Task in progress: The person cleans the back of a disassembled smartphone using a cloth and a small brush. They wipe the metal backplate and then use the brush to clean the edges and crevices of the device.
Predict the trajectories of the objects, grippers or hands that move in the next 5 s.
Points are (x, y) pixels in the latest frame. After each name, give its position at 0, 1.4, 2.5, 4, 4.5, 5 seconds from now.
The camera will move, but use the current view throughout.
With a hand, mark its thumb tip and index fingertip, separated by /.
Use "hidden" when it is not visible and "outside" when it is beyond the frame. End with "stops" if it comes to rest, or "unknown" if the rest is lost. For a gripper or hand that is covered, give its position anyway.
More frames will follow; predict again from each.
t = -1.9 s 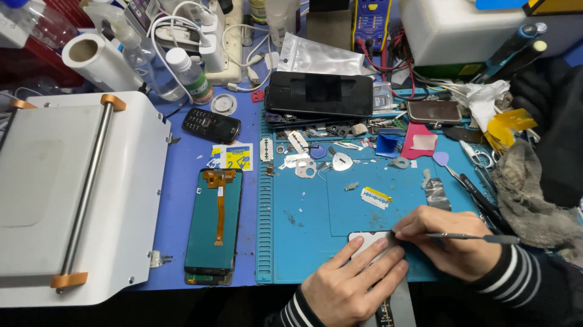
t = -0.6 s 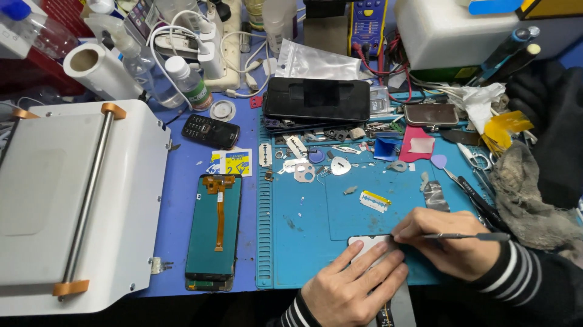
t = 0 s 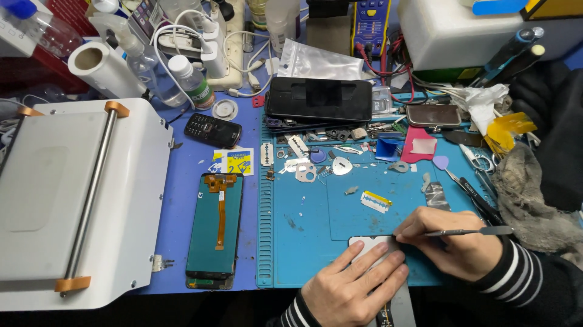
thin metal spatula tool: (455, 233) (452, 247) (422, 240) (418, 237) (419, 240) (418, 233)
left hand: (390, 285)/(405, 272) (386, 293)/(396, 279) (384, 297)/(395, 283) (388, 281)/(397, 278) stops
right hand: (404, 238)/(404, 241) (410, 255)/(404, 243) (385, 253)/(383, 248) (377, 244)/(375, 249) (376, 243)/(374, 250) (373, 240)/(374, 247)

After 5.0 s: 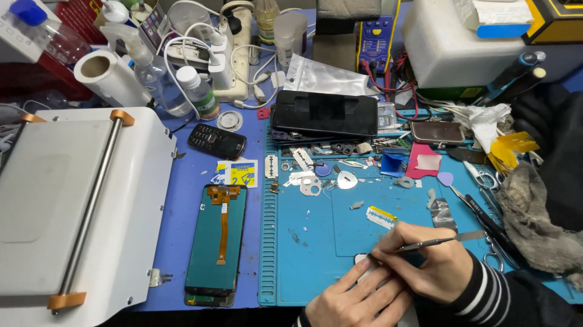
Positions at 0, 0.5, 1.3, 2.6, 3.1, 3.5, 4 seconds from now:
thin metal spatula tool: (428, 243) (427, 240) (428, 240) (425, 241) (425, 241) (419, 244) (411, 248)
right hand: (383, 251)/(383, 257) (381, 250)/(383, 256) (380, 251)/(382, 256) (379, 253)/(381, 258) (378, 250)/(379, 258) (377, 251)/(378, 258) (371, 253)/(371, 260)

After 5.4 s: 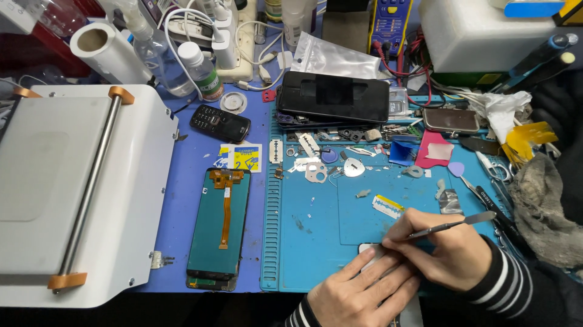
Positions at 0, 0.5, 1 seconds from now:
thin metal spatula tool: (439, 228) (425, 239) (442, 239)
right hand: (390, 241)/(390, 246) (381, 241)/(379, 250) (390, 248)/(390, 254)

